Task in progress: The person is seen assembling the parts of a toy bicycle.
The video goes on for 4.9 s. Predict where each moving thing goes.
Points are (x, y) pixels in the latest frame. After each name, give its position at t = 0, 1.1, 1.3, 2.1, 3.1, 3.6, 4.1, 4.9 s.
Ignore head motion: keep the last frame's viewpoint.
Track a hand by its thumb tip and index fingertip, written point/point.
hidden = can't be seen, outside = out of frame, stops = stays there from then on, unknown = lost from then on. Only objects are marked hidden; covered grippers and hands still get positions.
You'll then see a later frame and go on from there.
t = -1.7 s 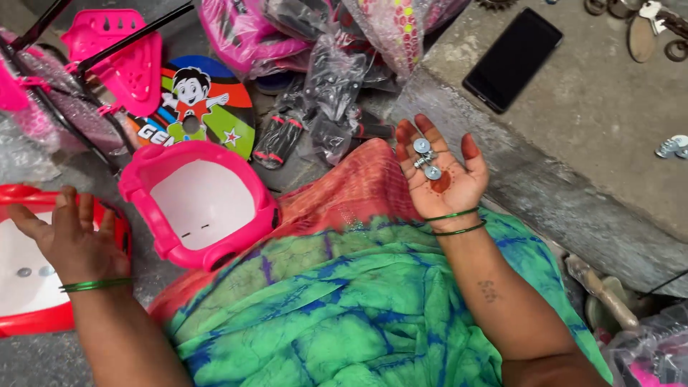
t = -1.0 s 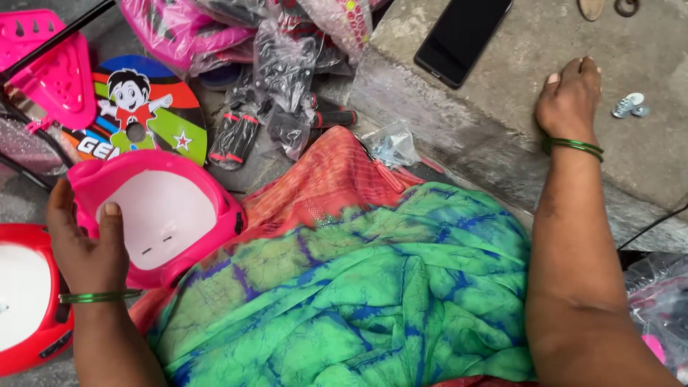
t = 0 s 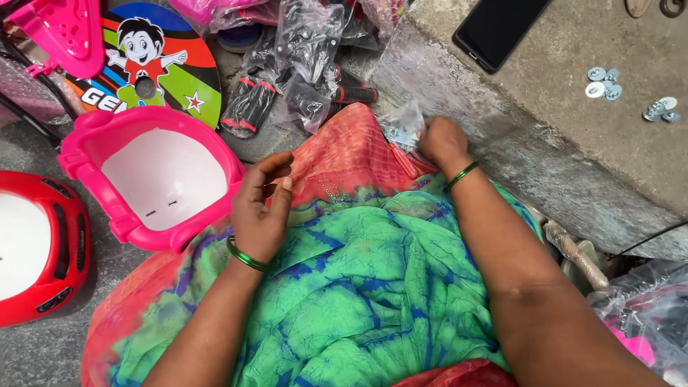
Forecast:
small clear plastic hardware bag: (403, 127) (341, 157) (347, 155) (332, 193) (341, 222) (333, 200) (316, 206) (310, 202)
metal bracket with ring hole: hidden (333, 156) (340, 161) (331, 183) (351, 214) (331, 197) (322, 201) (312, 195)
bent metal strip: hidden hidden hidden (292, 191) (316, 209) (301, 198) (284, 185) hidden
left hand: (289, 179)/(285, 157) (322, 193)/(320, 171) (320, 189)/(319, 175) (326, 193)/(326, 184) (342, 215)/(344, 212) (322, 192)/(326, 190) (309, 183)/(313, 183) (293, 176)/(300, 182)
right hand: (416, 135)/(428, 129) (378, 140)/(369, 146) (389, 130)/(374, 133) (365, 160)/(347, 148) (332, 192)/(333, 195) (363, 148)/(360, 142) (333, 205)/(346, 193) (320, 216)/(327, 208)

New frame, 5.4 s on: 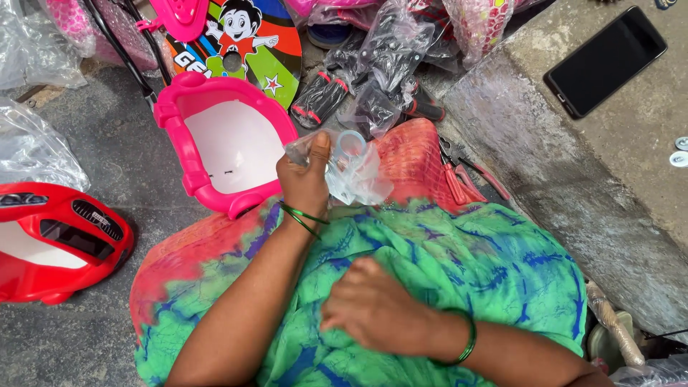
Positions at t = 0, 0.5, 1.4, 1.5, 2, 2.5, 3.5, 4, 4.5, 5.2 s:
small clear plastic hardware bag: (346, 169) (388, 200) (411, 184) (410, 184) (413, 176) (404, 185) (384, 193) (385, 186) (381, 183) (379, 188)
metal bracket with ring hole: (346, 156) (392, 194) (405, 179) (406, 178) (415, 179) (409, 183) (390, 180) (391, 174) (384, 167) (382, 173)
left hand: (324, 136)/(332, 139) (380, 169)/(381, 171) (385, 184)/(391, 162) (384, 179)/(387, 168) (382, 170)/(385, 169) (383, 179)/(384, 161) (381, 179)/(383, 178) (380, 172)/(376, 172) (374, 165)/(367, 169) (369, 165)/(364, 168)
right hand: (335, 313)/(342, 306) (411, 180)/(410, 177) (451, 157)/(448, 154) (448, 158)/(447, 155) (458, 150)/(453, 152) (444, 154)/(440, 156) (413, 179)/(420, 165) (403, 185)/(414, 166) (397, 180)/(408, 171) (398, 179)/(406, 172)

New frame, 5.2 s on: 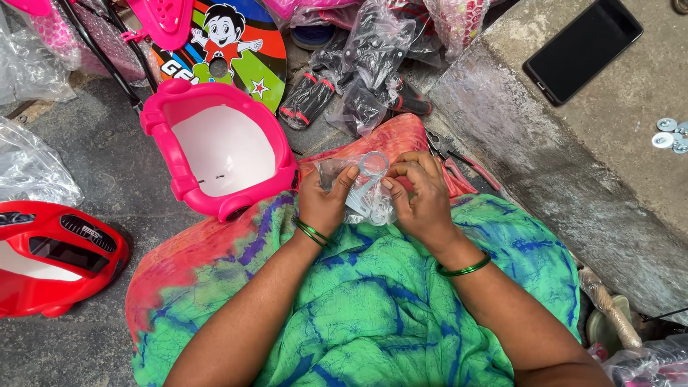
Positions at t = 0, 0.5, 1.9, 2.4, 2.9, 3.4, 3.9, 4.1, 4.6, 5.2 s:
small clear plastic hardware bag: (365, 191) (350, 194) (358, 198) (357, 187) (392, 183) (383, 196) (379, 196) (380, 195) (370, 203) (383, 201)
metal bracket with ring hole: (368, 176) (362, 186) (363, 182) (332, 183) (387, 173) (380, 187) (385, 186) (401, 179) (467, 160) (616, 109)
left hand: (355, 170)/(352, 173) (346, 173)/(341, 175) (346, 166)/(347, 171) (321, 154)/(328, 163) (359, 190)/(361, 156) (357, 191)/(366, 171) (344, 165)/(365, 167) (341, 167)/(361, 168) (338, 165)/(353, 170) (343, 162)/(358, 164)
right hand: (383, 181)/(391, 174) (355, 221)/(355, 215) (379, 209)/(387, 191) (419, 184)/(416, 172) (437, 173)/(424, 168) (409, 187)/(407, 179) (415, 183)/(411, 175) (434, 171)/(429, 161) (506, 156)/(505, 146) (666, 113)/outside

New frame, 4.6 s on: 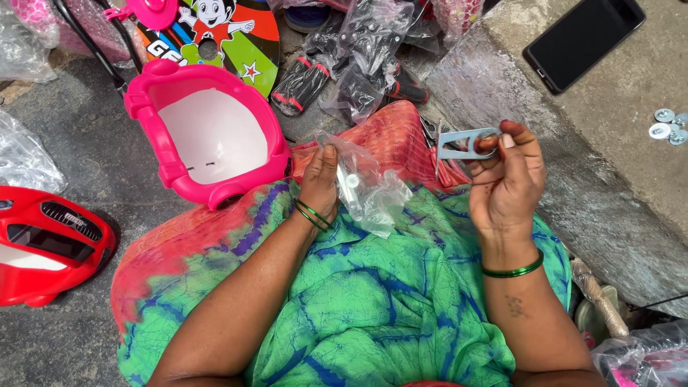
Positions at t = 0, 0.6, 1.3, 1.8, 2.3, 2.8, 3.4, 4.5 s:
small clear plastic hardware bag: (365, 187) (379, 185) (374, 180) (379, 166) (367, 178) (377, 179) (380, 179) (389, 174)
metal bracket with ring hole: (467, 143) (620, 90) stops
bent metal strip: (344, 181) (350, 174) (351, 174) (355, 155) (350, 173) (363, 159) hidden hidden
left hand: (332, 148)/(348, 153) (338, 144)/(354, 147) (339, 146)/(355, 144) (351, 176)/(363, 142) (340, 143)/(347, 157) (360, 150)/(346, 132) (372, 179)/(363, 173) (372, 188)/(365, 184)
right hand: (507, 138)/(506, 128) (669, 95)/outside (404, 177)/(392, 164) (403, 147)/(389, 144) (390, 174)/(371, 159) (380, 172)/(380, 160) (388, 168)/(392, 152) (403, 143)/(398, 144)

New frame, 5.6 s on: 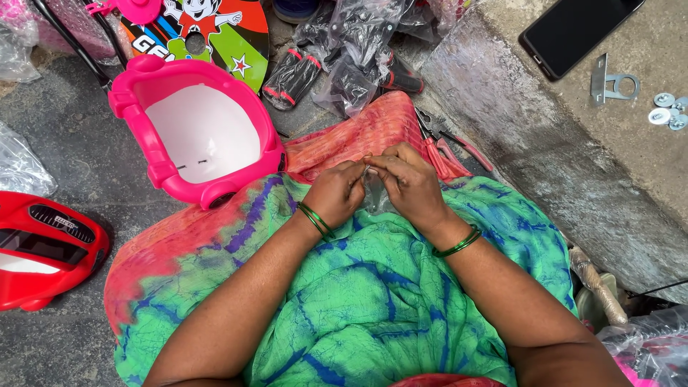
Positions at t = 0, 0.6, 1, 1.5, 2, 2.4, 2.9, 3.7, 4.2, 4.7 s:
small clear plastic hardware bag: (375, 191) (380, 204) (376, 204) (377, 202) (376, 204) (374, 198) (388, 174) (365, 149) (370, 152) (372, 154)
bent metal strip: hidden hidden (367, 204) (368, 198) (370, 198) (368, 181) (381, 161) (628, 75) (673, 66) (673, 66)
left hand: (359, 183)/(370, 166) (379, 187)/(368, 170) (371, 179)/(362, 176) (365, 176)/(367, 164) (364, 172)/(368, 180) (362, 166)/(367, 174) (320, 135)/(356, 138) (344, 156)/(339, 127) (351, 162)/(350, 130) (344, 151)/(349, 124)
right hand: (375, 170)/(371, 155) (379, 168)/(382, 169) (375, 168)/(372, 177) (377, 172)/(374, 167) (372, 176)/(369, 173) (372, 177)/(376, 163) (415, 141)/(420, 132) outside outside (421, 157)/(398, 144)

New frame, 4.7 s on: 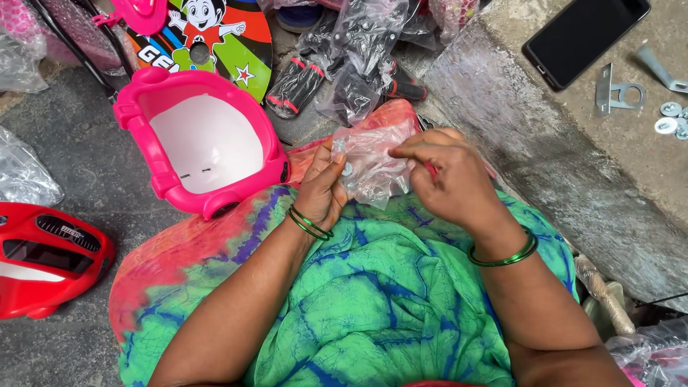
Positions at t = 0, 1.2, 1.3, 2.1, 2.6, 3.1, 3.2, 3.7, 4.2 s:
small clear plastic hardware bag: (373, 161) (370, 171) (363, 164) (351, 159) (333, 141) (300, 106) (221, 68) hidden hidden
bunch of small nuts and bolts: (343, 159) hidden hidden hidden (397, 158) (408, 154) (411, 155) (408, 151) (463, 139)
pink and white plastic basket: (200, 142) (200, 142) (200, 142) (200, 142) (200, 142) (200, 142) (200, 142) (200, 142) (219, 130)
left hand: (345, 159)/(349, 132) (335, 186)/(369, 133) (323, 178)/(351, 128) (324, 157)/(322, 130) (301, 136)/(293, 124) (275, 133)/(260, 82) (187, 112)/(146, 65) (162, 133)/(93, 128) (226, 143)/(160, 86)
right hand: (421, 165)/(397, 152) (400, 148)/(371, 144) (402, 149)/(380, 144) (411, 140)/(389, 138) (437, 129)/(387, 129) (453, 123)/(399, 119) (457, 124)/(404, 120) (443, 124)/(403, 117) (477, 125)/(473, 105)

